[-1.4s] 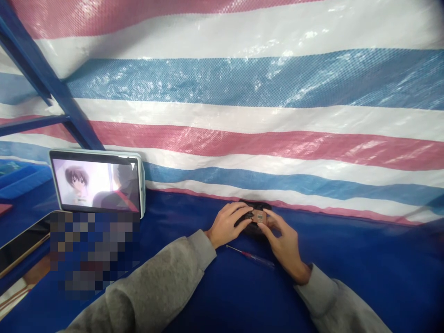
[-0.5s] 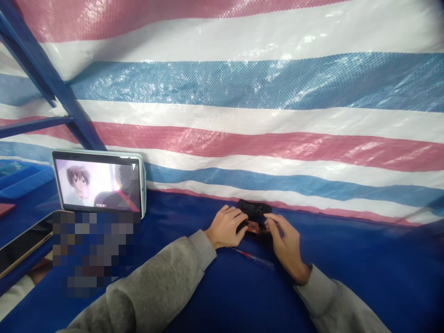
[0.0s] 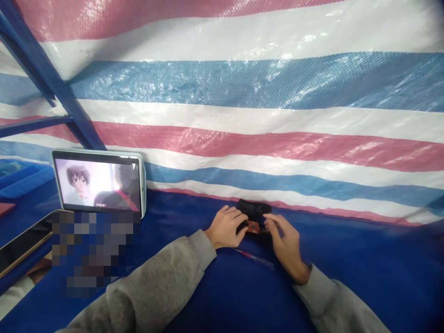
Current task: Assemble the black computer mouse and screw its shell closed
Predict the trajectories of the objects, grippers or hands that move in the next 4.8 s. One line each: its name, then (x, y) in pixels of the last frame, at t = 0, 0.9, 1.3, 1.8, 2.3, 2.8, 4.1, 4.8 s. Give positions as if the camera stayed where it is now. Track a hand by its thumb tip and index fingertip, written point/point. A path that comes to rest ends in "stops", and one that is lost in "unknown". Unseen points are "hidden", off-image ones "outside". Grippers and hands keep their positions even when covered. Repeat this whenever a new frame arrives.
black mouse top shell: (255, 208) (255, 208) (254, 209) (254, 208) (255, 203) (261, 215) (256, 225) (256, 226)
left hand: (248, 228)/(247, 222) (249, 224)/(248, 216) (242, 212)/(246, 204) (240, 215)/(244, 214) (242, 209)/(242, 208) (247, 215)/(247, 197) (251, 238)/(251, 202) (251, 238)/(252, 203)
right hand: (270, 221)/(264, 218) (273, 220)/(267, 216) (264, 219)/(266, 206) (268, 216)/(265, 213) (266, 221)/(260, 205) (267, 227)/(271, 206) (259, 233)/(257, 215) (258, 233)/(254, 218)

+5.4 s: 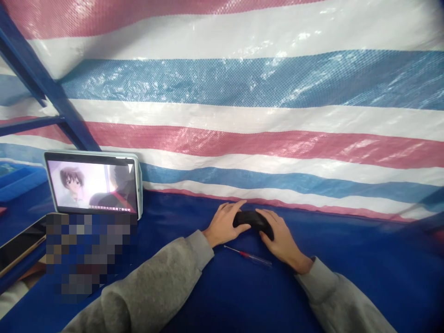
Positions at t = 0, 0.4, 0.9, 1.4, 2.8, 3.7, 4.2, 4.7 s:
small red and blue screwdriver: (249, 256) (249, 256) (248, 253) (262, 205) (264, 207) (262, 204) (274, 200) (272, 201)
left hand: (250, 227)/(248, 201) (251, 232)/(258, 216) (247, 219)/(253, 211) (239, 207)/(247, 205) (247, 218)/(244, 218) (250, 222)/(248, 213) (251, 229)/(257, 217) unknown
right hand: (261, 229)/(257, 211) (261, 221)/(258, 214) (264, 261)/(261, 256) (268, 204)/(268, 209) (268, 206)/(267, 206) (263, 202)/(263, 202) (272, 193)/(276, 201) (270, 195)/(275, 203)

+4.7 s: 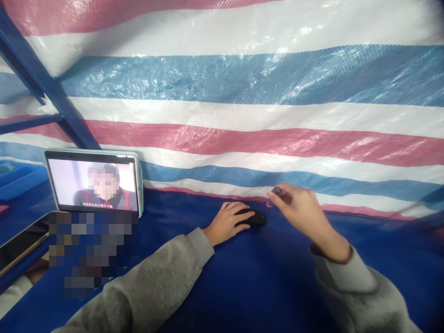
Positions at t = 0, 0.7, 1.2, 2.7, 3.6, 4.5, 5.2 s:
small red and blue screwdriver: (272, 199) (273, 202) (272, 203) (262, 203) (261, 197) (259, 199) (274, 194)
right hand: (270, 193)/(274, 201) (270, 195)/(278, 204) (269, 195)/(277, 204) (261, 200)/(263, 200) (266, 191)/(269, 192) (260, 198)/(263, 197) (279, 186)/(285, 188)

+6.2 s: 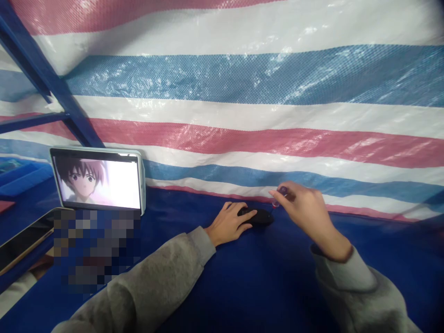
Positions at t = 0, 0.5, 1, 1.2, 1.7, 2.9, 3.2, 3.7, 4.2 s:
right hand: (272, 192)/(280, 197) (273, 193)/(280, 202) (278, 193)/(277, 197) (282, 194)/(276, 192) (283, 196)/(278, 196) (278, 195)/(279, 200) (279, 195)/(281, 204) (276, 195)/(274, 193) (274, 195)/(278, 197)

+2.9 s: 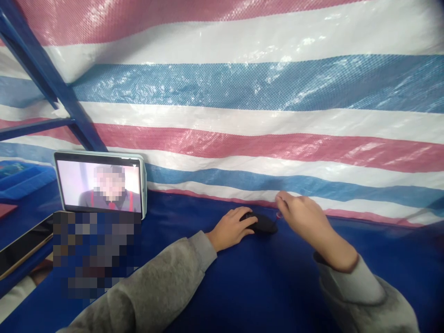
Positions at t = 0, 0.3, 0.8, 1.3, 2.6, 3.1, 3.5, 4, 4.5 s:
right hand: (279, 199)/(280, 204) (280, 199)/(282, 208) (277, 199)/(275, 197) (276, 199)/(280, 201) (275, 202)/(278, 207) (287, 210)/(284, 211) (281, 207)/(281, 208) (287, 206)/(280, 204) (280, 201)/(280, 206)

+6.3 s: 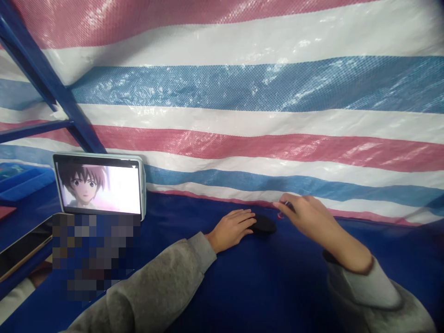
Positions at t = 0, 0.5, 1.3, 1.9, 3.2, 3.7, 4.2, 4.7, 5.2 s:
right hand: (277, 202)/(280, 209) (276, 203)/(279, 210) (275, 203)/(279, 202) (283, 202)/(278, 201) (283, 202)/(278, 200) (276, 200)/(277, 202) (279, 202)/(276, 195) (276, 199)/(277, 198) (274, 202)/(277, 199)

